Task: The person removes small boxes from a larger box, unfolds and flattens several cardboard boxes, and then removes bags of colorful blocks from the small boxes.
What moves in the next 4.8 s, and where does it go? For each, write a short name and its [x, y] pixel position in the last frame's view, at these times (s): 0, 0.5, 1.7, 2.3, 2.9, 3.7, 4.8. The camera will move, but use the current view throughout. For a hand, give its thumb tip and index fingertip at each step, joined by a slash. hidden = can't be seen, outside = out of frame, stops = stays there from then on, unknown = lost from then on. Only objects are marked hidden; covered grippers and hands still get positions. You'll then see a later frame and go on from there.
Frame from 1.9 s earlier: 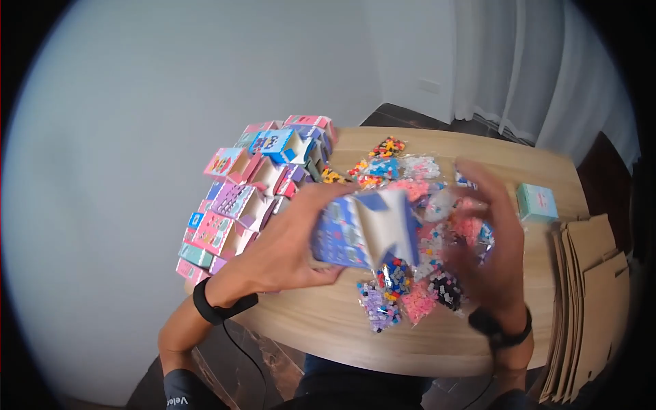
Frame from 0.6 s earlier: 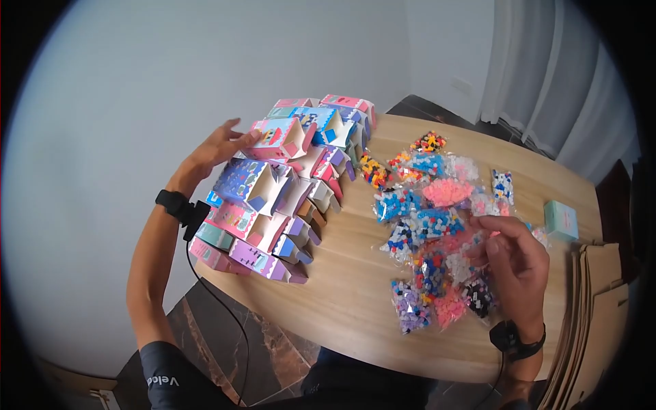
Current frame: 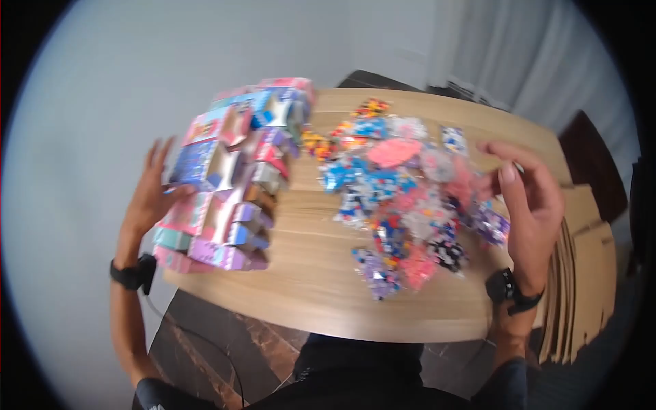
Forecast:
mint green small box: [525, 167] [525, 167] [522, 143] [455, 136] [440, 130] [434, 154] [440, 158]
left hand: [188, 192]/[170, 137] [409, 290]/[423, 224] [390, 202]/[380, 165] [442, 135]/[424, 118] [408, 115]/[416, 117] [432, 181]/[427, 112] [439, 182]/[431, 117]
right hand: [500, 170]/[487, 151] [479, 228]/[497, 203] [531, 136]/[520, 118] [464, 150]/[464, 125] [467, 157]/[480, 109] [477, 180]/[466, 136] [469, 174]/[468, 160]

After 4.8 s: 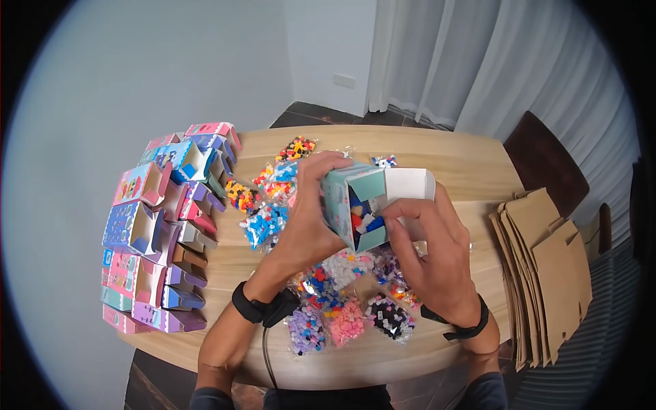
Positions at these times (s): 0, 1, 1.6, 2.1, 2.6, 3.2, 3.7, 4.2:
mint green small box: [359, 207] [364, 205] [371, 204] [377, 214] [372, 205] [373, 187] [383, 181] [359, 205]
left hand: [364, 229]/[346, 161] [382, 237]/[345, 167] [384, 236]/[344, 164] [381, 242]/[362, 176] [365, 233]/[351, 155] [377, 241]/[343, 134] [370, 198]/[320, 138] [319, 169]/[325, 151]
right hand: [391, 225]/[387, 212] [396, 220]/[407, 164] [392, 228]/[406, 161] [400, 208]/[408, 151] [380, 213]/[401, 157] [405, 239]/[427, 142] [430, 194]/[434, 148] [359, 255]/[363, 183]

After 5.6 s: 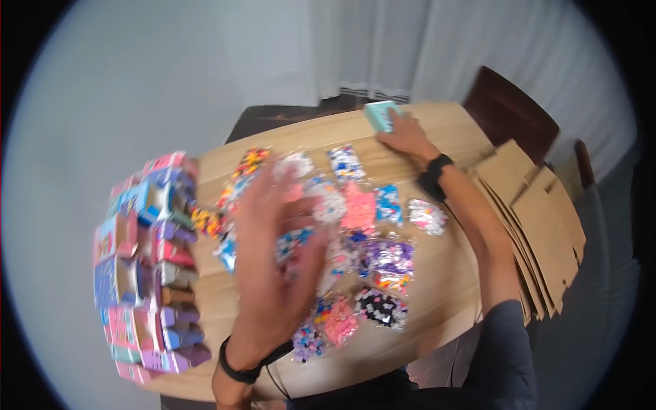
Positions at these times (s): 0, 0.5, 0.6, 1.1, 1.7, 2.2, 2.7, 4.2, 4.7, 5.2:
mint green small box: [382, 116] [364, 123] [362, 126] [390, 138] [217, 163] [214, 173] [220, 164] stops
pink and light blue cartoon box: [115, 238] [115, 238] [115, 238] [115, 238] [115, 238] [115, 238] [115, 238] [100, 191] [226, 236] [223, 227]
small bag of light blue blocks: [246, 189] [246, 189] [246, 189] [284, 177] hidden hidden hidden hidden hidden [284, 166]
bag of yellow, red and black blocks: [207, 221] [207, 221] [207, 221] [231, 210] [253, 224] [257, 218] [257, 218] [257, 218] hidden hidden
bag of red, yellow and white blocks: [231, 202] [231, 202] [235, 202] [257, 203] [282, 204] [295, 195] stops
bag of pink blocks: [252, 224] [252, 224] [252, 224] [312, 194] [320, 220] stops
left hand: [323, 234]/[291, 168] [304, 291]/[274, 245] [255, 223]/[226, 191] [275, 181]/[265, 171] [231, 233]/[230, 213] [206, 238]/[207, 229] [212, 235]/[213, 225] [209, 237]/[211, 227] [265, 253]/[211, 212] [247, 245]/[191, 220]
right hand: [381, 137]/[391, 111] [367, 141]/[380, 110] [367, 146]/[379, 112] [393, 164]/[407, 120] [222, 180]/[225, 144] [229, 195]/[209, 158] [237, 184]/[221, 144] [131, 189]/[129, 180] [265, 242]/[245, 243] [285, 180]/[285, 162]

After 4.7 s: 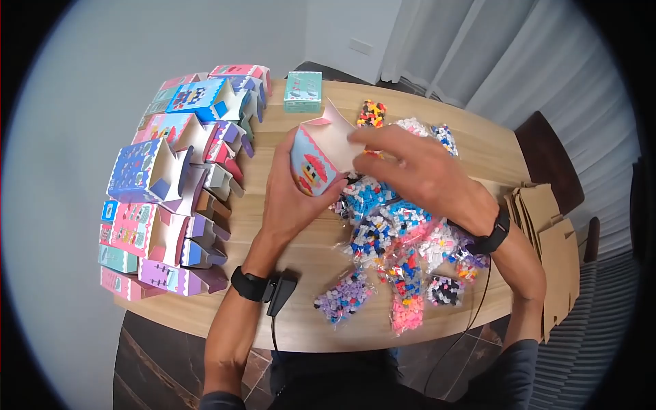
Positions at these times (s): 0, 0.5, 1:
pink and light blue cartoon box: [321, 154] [305, 148] [314, 149]
left hand: [348, 186]/[303, 127] [325, 174]/[279, 126] [334, 174]/[289, 121]
right hand: [380, 169]/[367, 161] [384, 128]/[387, 113] [329, 137]/[325, 121]

